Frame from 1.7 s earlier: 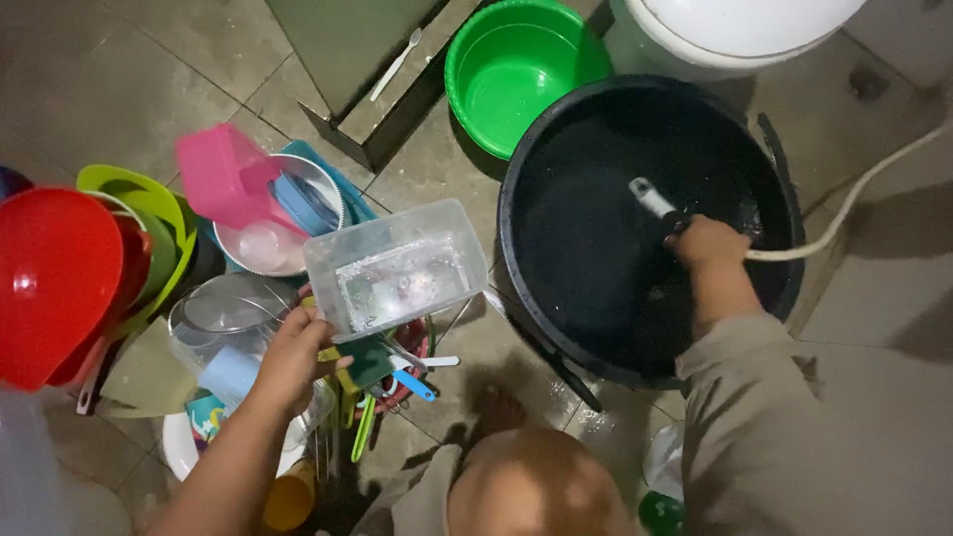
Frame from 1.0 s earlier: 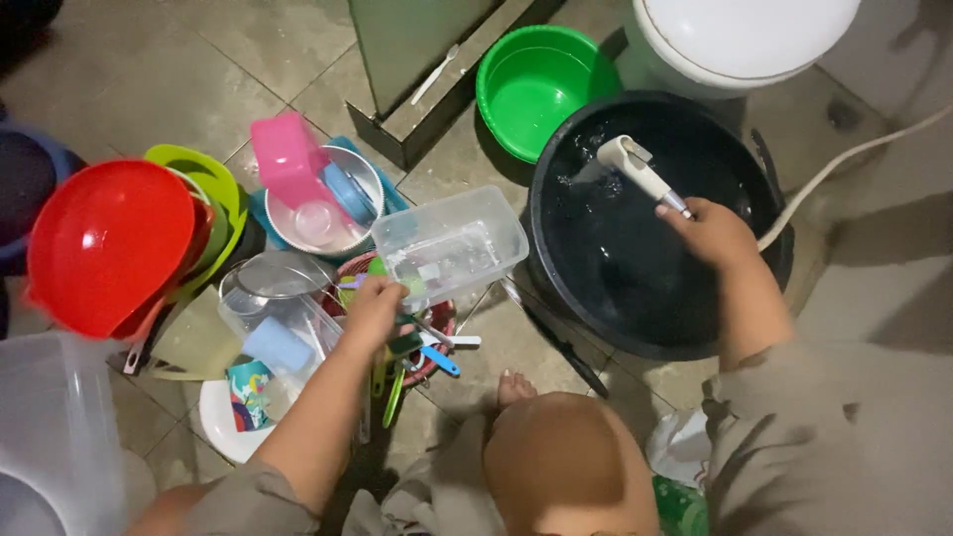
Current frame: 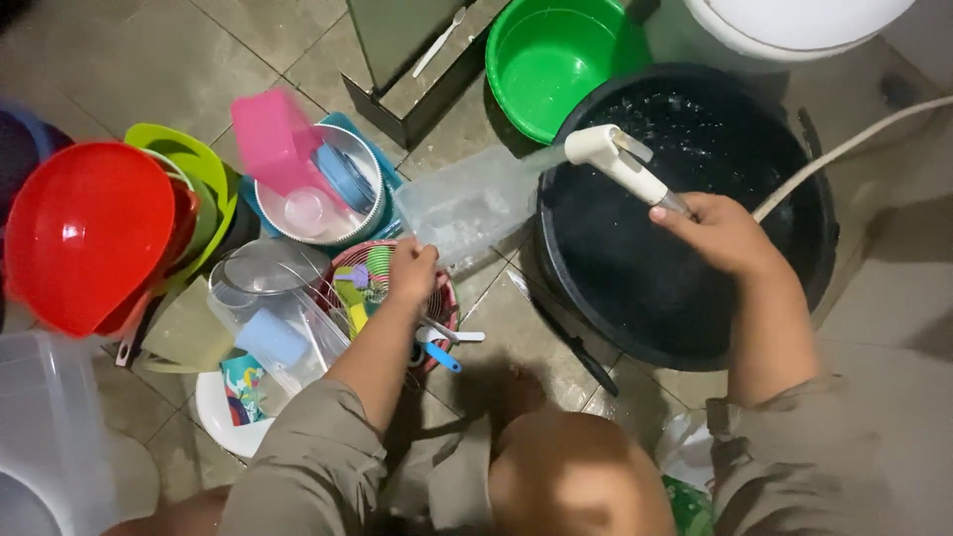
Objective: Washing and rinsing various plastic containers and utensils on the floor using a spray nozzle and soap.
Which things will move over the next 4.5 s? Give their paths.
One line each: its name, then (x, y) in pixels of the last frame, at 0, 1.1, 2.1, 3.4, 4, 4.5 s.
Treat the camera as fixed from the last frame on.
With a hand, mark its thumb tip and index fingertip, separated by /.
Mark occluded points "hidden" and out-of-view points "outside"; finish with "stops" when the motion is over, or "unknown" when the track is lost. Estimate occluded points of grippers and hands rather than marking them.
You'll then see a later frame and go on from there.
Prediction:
clear rectangular plastic container: (465, 207) (470, 212) (479, 223) (480, 231) (484, 246) (486, 245)
white spray nozzle with hose: (618, 162) (606, 188) (591, 190) (577, 187) stops
left hand: (435, 252)/(429, 253) (442, 242)/(432, 243) (459, 245)/(445, 242) (441, 235)/(429, 224) (436, 228)/(427, 216) (446, 231)/(438, 227)
right hand: (650, 210)/(661, 214) (646, 230)/(657, 245) (624, 229)/(639, 228) (585, 214)/(599, 206) (585, 203)/(600, 200) (585, 205)/(598, 206)

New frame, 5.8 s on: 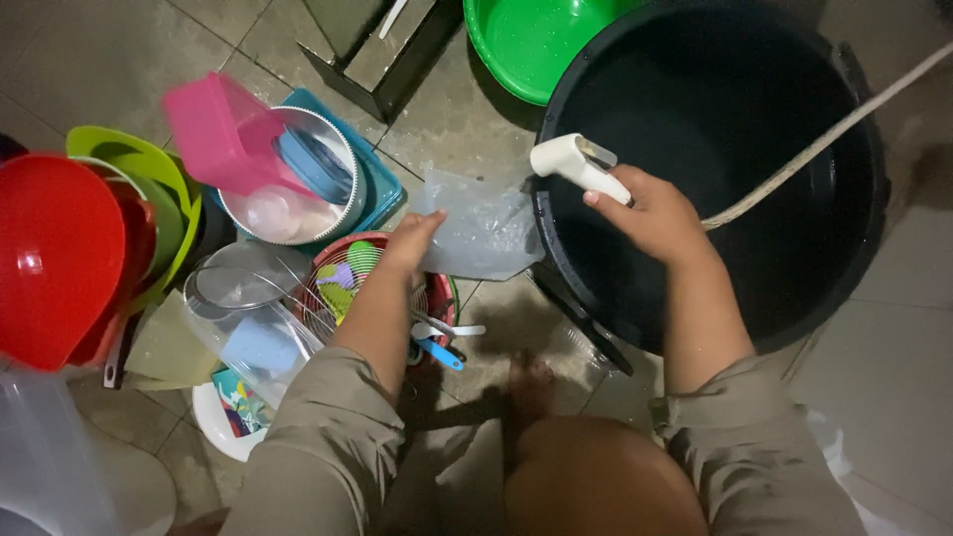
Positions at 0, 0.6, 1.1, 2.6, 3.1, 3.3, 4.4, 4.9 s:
clear rectangular plastic container: (476, 226) (485, 232) (480, 219) (434, 174) (446, 184) stops
white spray nozzle with hose: (581, 165) (596, 153) (595, 175) (589, 152) (566, 148) (561, 149) (563, 136) (567, 134)
left hand: (449, 211)/(435, 229) (494, 235)/(444, 198) (504, 242)/(435, 190) (402, 217)/(352, 210) (414, 238)/(364, 209) (411, 238)/(365, 209) stops
right hand: (595, 192)/(602, 187) (600, 182)/(615, 173) (609, 202)/(619, 197) (597, 179)/(612, 174) (578, 173)/(592, 165) (573, 177)/(590, 165) (587, 165)/(597, 148) (589, 165)/(601, 147)

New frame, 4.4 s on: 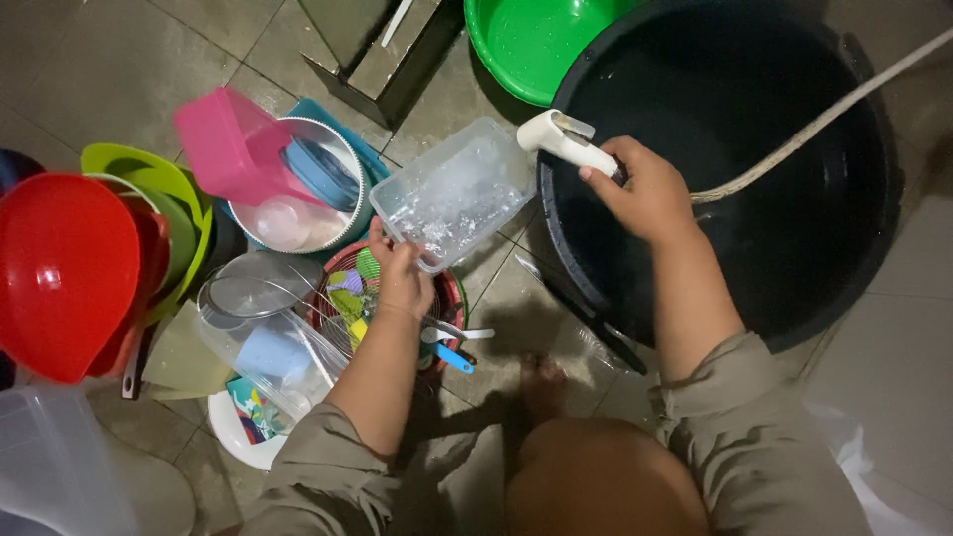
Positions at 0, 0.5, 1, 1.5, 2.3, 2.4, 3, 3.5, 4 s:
clear rectangular plastic container: (453, 194) (454, 193) (453, 190) (451, 190) (451, 185) (447, 185) (446, 180) (452, 172) (467, 182)
white spray nozzle with hose: (567, 144) (571, 142) (578, 134) (578, 133) outside outside hidden hidden hidden
left hand: (419, 247)/(374, 221) (423, 247)/(379, 221) (420, 242)/(377, 213) (417, 245)/(375, 214) (410, 249)/(377, 204) (412, 236)/(377, 202) (406, 245)/(378, 199) (412, 234)/(386, 186) (435, 234)/(411, 207)
right hand: (593, 172)/(602, 155) (595, 173)/(607, 154) (596, 167)/(613, 149) (600, 166)/(613, 148) (627, 17)/outside (635, 19)/outside (733, 15)/outside outside/(830, 12) (766, 52)/(849, 3)

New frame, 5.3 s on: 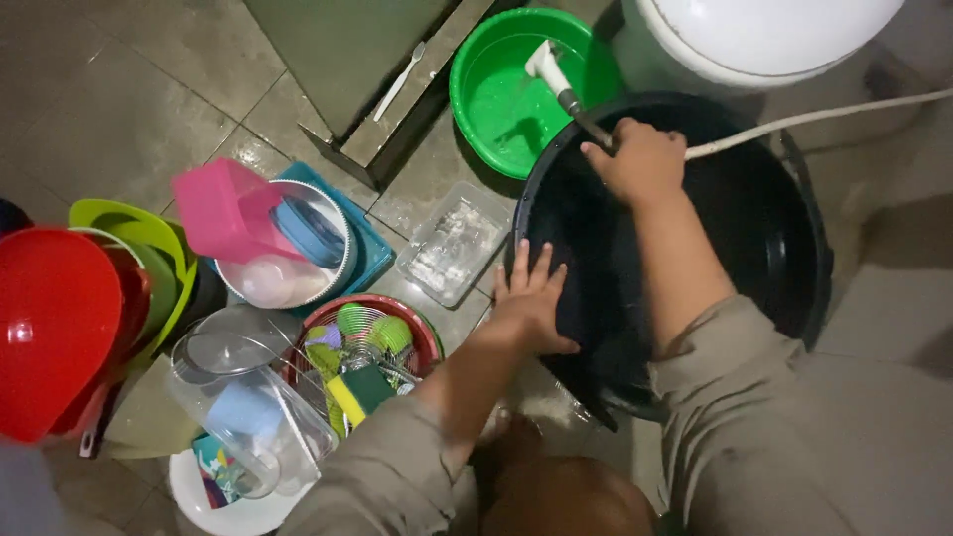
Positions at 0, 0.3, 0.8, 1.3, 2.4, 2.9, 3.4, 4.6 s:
white spray nozzle with hose: (551, 71) (563, 69) (605, 74) (590, 78) stops
left hand: (577, 350)/(562, 267) (574, 372)/(563, 270) (569, 372)/(561, 273) (572, 376)/(562, 273) (547, 290)/(556, 242) stops
right hand: (587, 146)/(615, 140) (593, 143)/(607, 138) (609, 159)/(621, 155) (610, 160)/(621, 159) (608, 161)/(614, 132) stops

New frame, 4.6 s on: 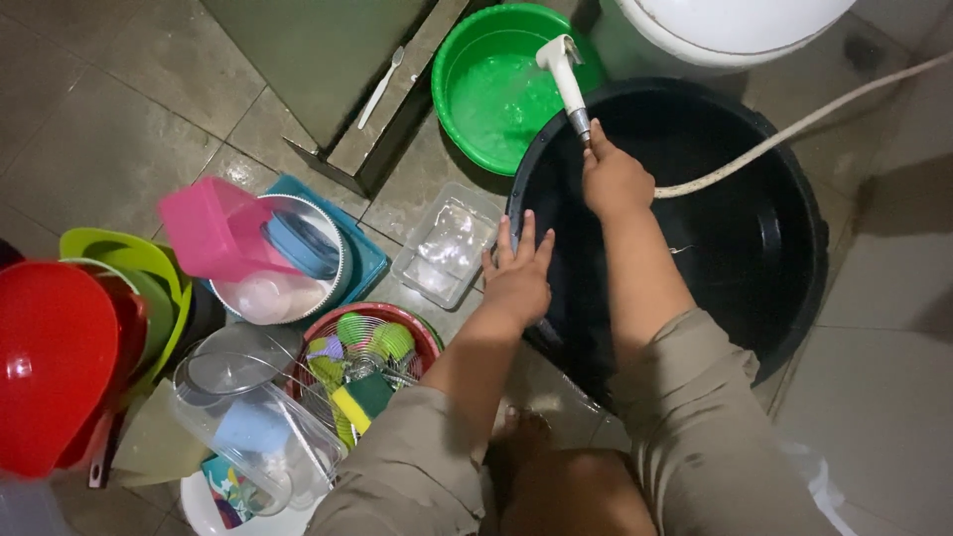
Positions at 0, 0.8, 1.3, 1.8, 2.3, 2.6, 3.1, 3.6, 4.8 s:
white spray nozzle with hose: (564, 73) (565, 72) (574, 72) (574, 71) (575, 73) (576, 73) (577, 79) (581, 84) (583, 84)
large black tub: (666, 246) (666, 246) (666, 246) (666, 246) (666, 246) (666, 242) (667, 255) (665, 264) (667, 267)
left hand: (541, 282)/(548, 234) (542, 284)/(549, 234) (541, 283)/(549, 235) (543, 283)/(550, 234) (541, 288)/(530, 219) (542, 270)/(513, 260) (551, 333)/(529, 326) (570, 347)/(501, 280) (559, 346)/(546, 268)

